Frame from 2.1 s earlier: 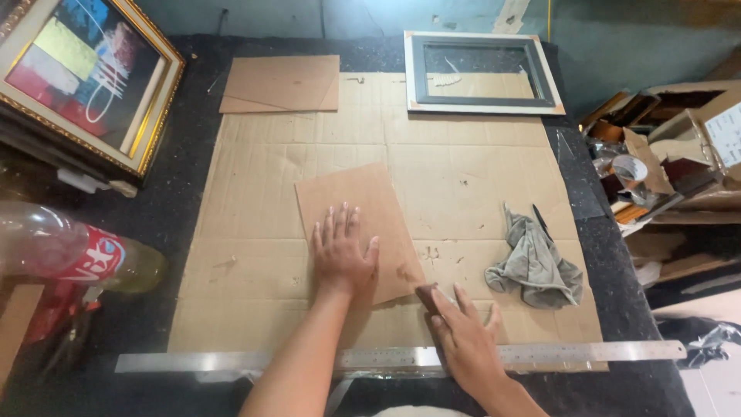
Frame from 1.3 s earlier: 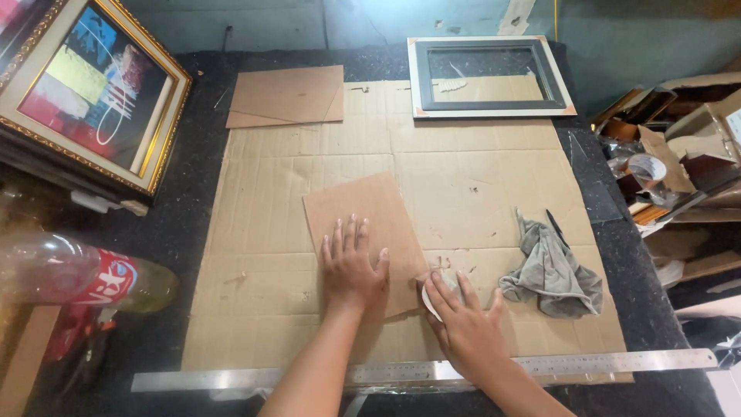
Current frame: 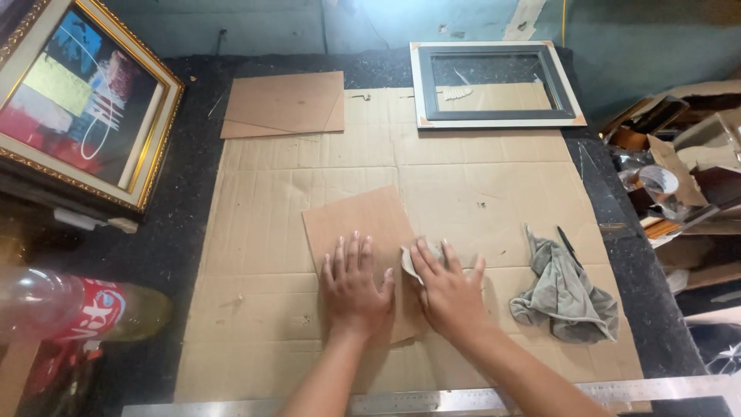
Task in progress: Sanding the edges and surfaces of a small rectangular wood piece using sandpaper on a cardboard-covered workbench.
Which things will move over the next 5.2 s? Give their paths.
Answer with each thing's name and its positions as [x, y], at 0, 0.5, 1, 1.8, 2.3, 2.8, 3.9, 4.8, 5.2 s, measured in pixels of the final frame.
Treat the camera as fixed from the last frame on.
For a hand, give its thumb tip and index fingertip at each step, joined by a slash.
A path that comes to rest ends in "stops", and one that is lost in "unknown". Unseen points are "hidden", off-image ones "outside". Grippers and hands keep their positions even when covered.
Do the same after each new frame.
folded piece of sandpaper: [421, 262] [427, 275] [419, 262] [415, 250] [422, 262] [401, 206] [392, 197] [425, 270] [396, 204]
right hand: [421, 282]/[411, 248] [419, 295]/[415, 264] [416, 280]/[409, 247] [417, 274]/[404, 236] [423, 289]/[409, 248] [389, 228]/[392, 204] [383, 215]/[386, 191] [413, 289]/[411, 254] [384, 224]/[390, 198]

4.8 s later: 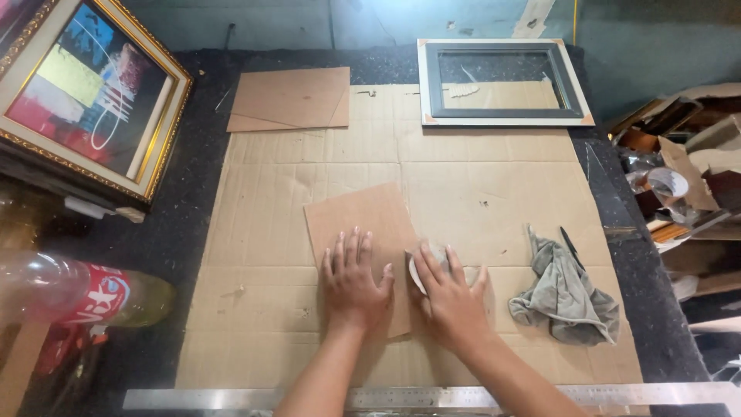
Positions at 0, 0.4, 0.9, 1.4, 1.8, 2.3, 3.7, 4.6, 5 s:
folded piece of sandpaper: [426, 266] [398, 200] [404, 215] [416, 243] [407, 220] [398, 199] [420, 250] [392, 191] [413, 238]
right hand: [414, 284]/[412, 250] [386, 220]/[392, 195] [393, 235]/[396, 206] [407, 266]/[406, 230] [395, 242]/[400, 212] [389, 222]/[393, 193] [406, 268]/[406, 234] [383, 213]/[391, 187] [400, 257]/[403, 225]

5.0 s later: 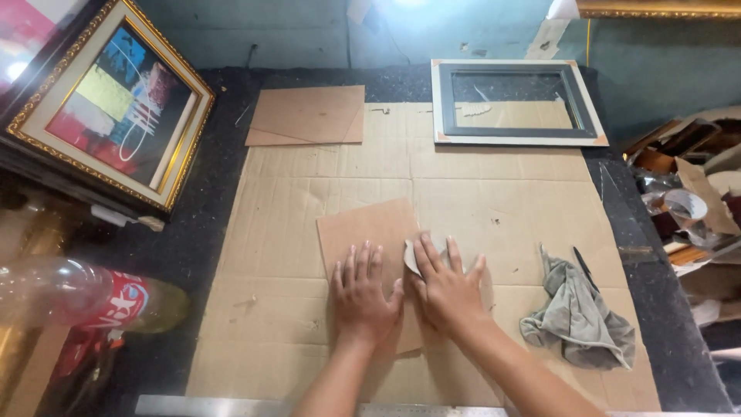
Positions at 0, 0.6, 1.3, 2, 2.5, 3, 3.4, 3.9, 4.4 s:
folded piece of sandpaper: [424, 255] [415, 238] [448, 311] [445, 321] [425, 257] [418, 245] [426, 265] [416, 238] [440, 293]
right hand: [410, 273]/[414, 241] [403, 255]/[408, 225] [438, 337]/[433, 297] [431, 344]/[430, 303] [416, 283]/[415, 250] [410, 265]/[410, 236] [417, 290]/[415, 255] [409, 260]/[409, 230] [431, 319]/[425, 281]

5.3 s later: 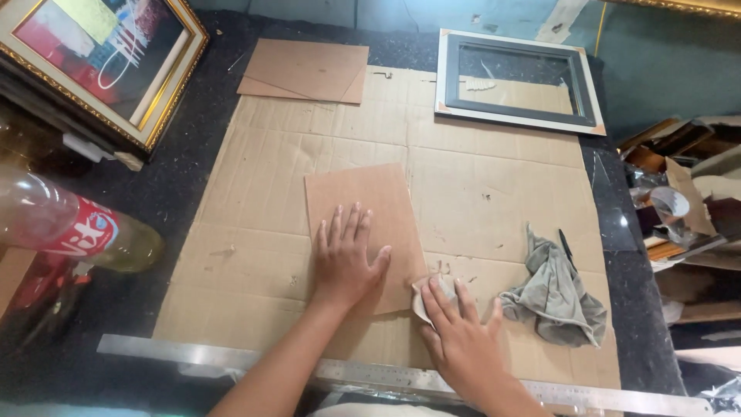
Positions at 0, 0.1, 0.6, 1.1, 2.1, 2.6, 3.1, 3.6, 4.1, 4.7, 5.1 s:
small rectangular brown plywood board: [365, 240] [367, 242] [365, 241] [366, 242] [363, 241] [366, 239] [363, 239] [336, 236] [341, 214] stops
folded piece of sandpaper: [432, 298] [431, 284] [442, 319] [418, 241] [415, 220] [399, 170] [457, 244] [431, 221] [427, 172] [389, 156] [378, 201]
left hand: [387, 250]/[370, 213] [387, 251]/[369, 213] [387, 251]/[369, 215] [390, 250]/[370, 215] [390, 250]/[371, 216] [390, 250]/[372, 211] [379, 251]/[366, 214] [363, 244]/[351, 208] [367, 222]/[353, 190] stops
right hand: [423, 325]/[422, 286] [417, 306]/[417, 270] [444, 346]/[435, 317] [409, 264]/[411, 236] [409, 242]/[405, 211] [393, 192]/[395, 171] [462, 268]/[456, 251] [453, 210]/[437, 222] [423, 189]/[423, 169] [371, 178]/[376, 152] [388, 219]/[382, 190]

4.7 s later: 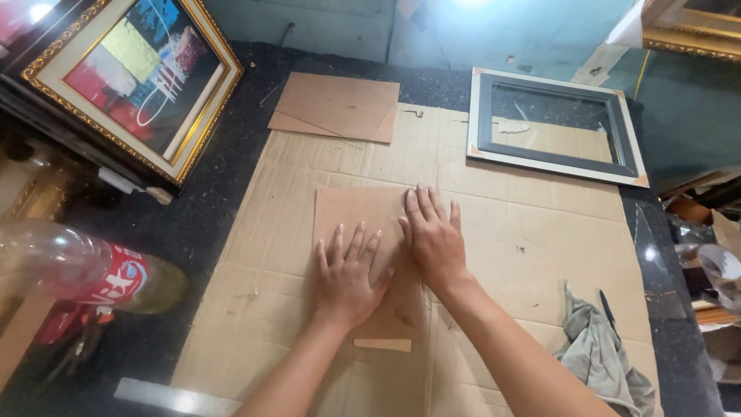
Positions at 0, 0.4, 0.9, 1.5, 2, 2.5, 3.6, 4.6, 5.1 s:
small rectangular brown plywood board: [367, 262] [366, 264] [366, 262] [366, 265] [364, 258] [363, 263] [387, 264] stops
folded piece of sandpaper: [419, 203] [405, 246] [411, 236] [405, 211] [408, 298] [404, 314] [447, 296] [447, 309] [442, 270]
left hand: [393, 273]/[380, 237] [391, 272]/[380, 234] [393, 272]/[380, 232] [394, 272]/[379, 231] [389, 273]/[376, 234] [388, 273]/[375, 235] [420, 278]/[398, 237] stops
right hand: [399, 225]/[406, 198] [415, 266]/[410, 235] [417, 252]/[413, 223] [410, 224]/[409, 200] [411, 321]/[411, 287] [415, 336]/[410, 300] [433, 318]/[436, 286] [445, 335]/[439, 299] [436, 294]/[434, 262]

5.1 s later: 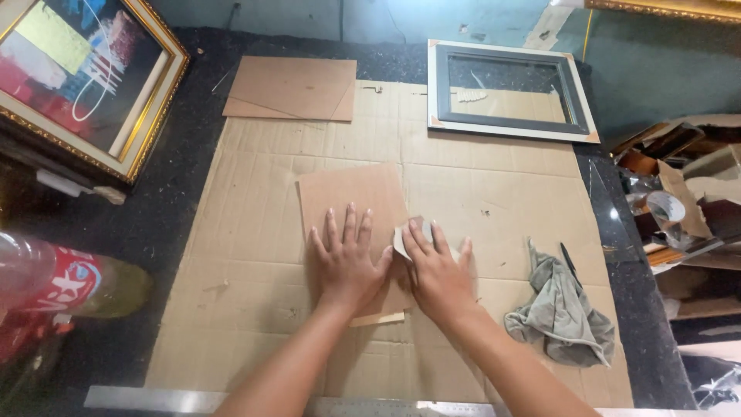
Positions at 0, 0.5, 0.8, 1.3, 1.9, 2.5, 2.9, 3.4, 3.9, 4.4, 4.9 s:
folded piece of sandpaper: [412, 239] [404, 205] [409, 213] [404, 202] [400, 176] [425, 277] [422, 279] [432, 309] [415, 263] [410, 229] [406, 212]
left hand: [392, 247]/[369, 210] [389, 246]/[369, 210] [391, 246]/[369, 210] [391, 245]/[369, 208] [390, 245]/[368, 206] [376, 244]/[367, 212] [383, 244]/[368, 211] stops
right hand: [409, 263]/[405, 232] [407, 218]/[402, 192] [411, 231]/[403, 202] [406, 215]/[394, 193] [400, 188]/[390, 168] [433, 296]/[411, 265] [424, 298]/[412, 270] [443, 336]/[420, 307] [420, 283]/[404, 251] [419, 249]/[403, 223] [414, 227]/[399, 205]

